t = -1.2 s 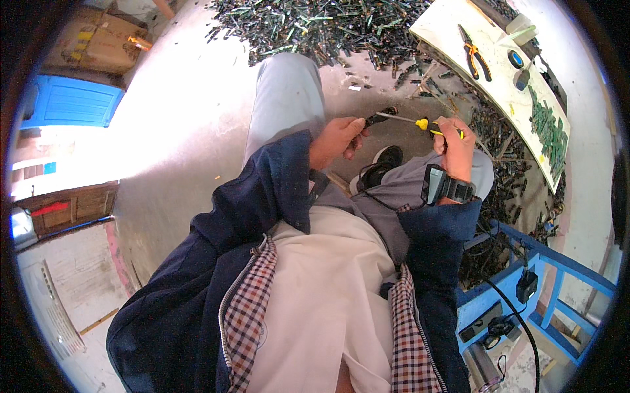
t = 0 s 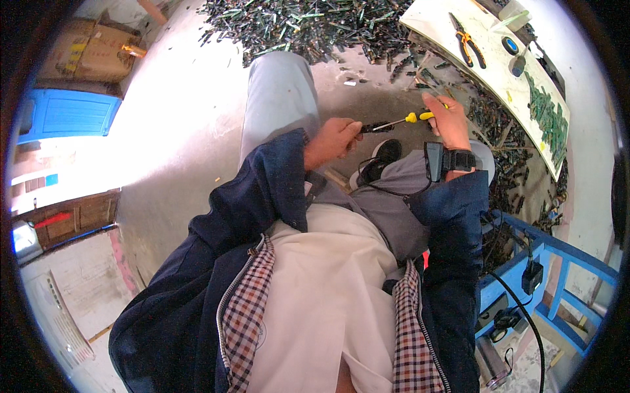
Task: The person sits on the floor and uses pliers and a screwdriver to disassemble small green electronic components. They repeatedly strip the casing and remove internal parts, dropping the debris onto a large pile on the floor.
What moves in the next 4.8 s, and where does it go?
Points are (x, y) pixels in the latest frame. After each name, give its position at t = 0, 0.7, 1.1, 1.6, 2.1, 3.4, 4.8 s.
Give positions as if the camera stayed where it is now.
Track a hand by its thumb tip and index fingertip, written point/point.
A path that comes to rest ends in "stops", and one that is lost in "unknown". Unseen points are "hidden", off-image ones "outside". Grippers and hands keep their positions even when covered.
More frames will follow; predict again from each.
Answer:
yellow and black screwdriver: (412, 118) (415, 117) (414, 117) (416, 116) (409, 118) (409, 137) (416, 115)
right hand: (426, 94)/(428, 108) (426, 103)/(428, 108) (426, 102)/(431, 114) (429, 102)/(432, 112) (422, 103)/(425, 110) (413, 137)/(415, 138) (426, 110)/(418, 121)

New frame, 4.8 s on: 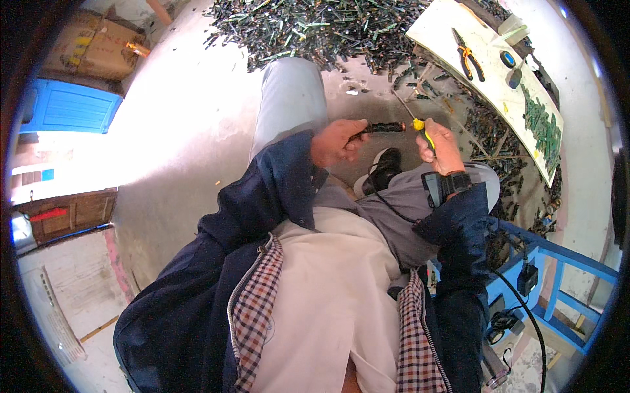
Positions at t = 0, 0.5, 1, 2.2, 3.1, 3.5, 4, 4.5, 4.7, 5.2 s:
yellow and black screwdriver: (418, 125) (407, 127) (414, 134) (368, 154) (364, 155) (356, 148) (362, 149) (370, 151) (366, 150) (365, 148)
long black electronic component: (380, 128) (377, 134) (380, 123) (344, 126) (345, 123) (347, 115) (344, 114) (347, 114) (345, 112) (341, 108)
left hand: (364, 121)/(363, 140) (366, 121)/(365, 140) (348, 104)/(364, 127) (333, 94)/(350, 123) (334, 93)/(348, 121) (337, 85)/(349, 112) (333, 85)/(349, 110) (339, 85)/(352, 113) (339, 83)/(350, 111) (330, 79)/(345, 105)
right hand: (428, 120)/(420, 130) (400, 132)/(400, 135) (399, 134)/(399, 140) (373, 158)/(374, 154) (364, 162)/(370, 155) (360, 152)/(359, 149) (367, 150)/(363, 148) (372, 157)/(375, 151) (367, 158)/(371, 148) (365, 155)/(367, 141)

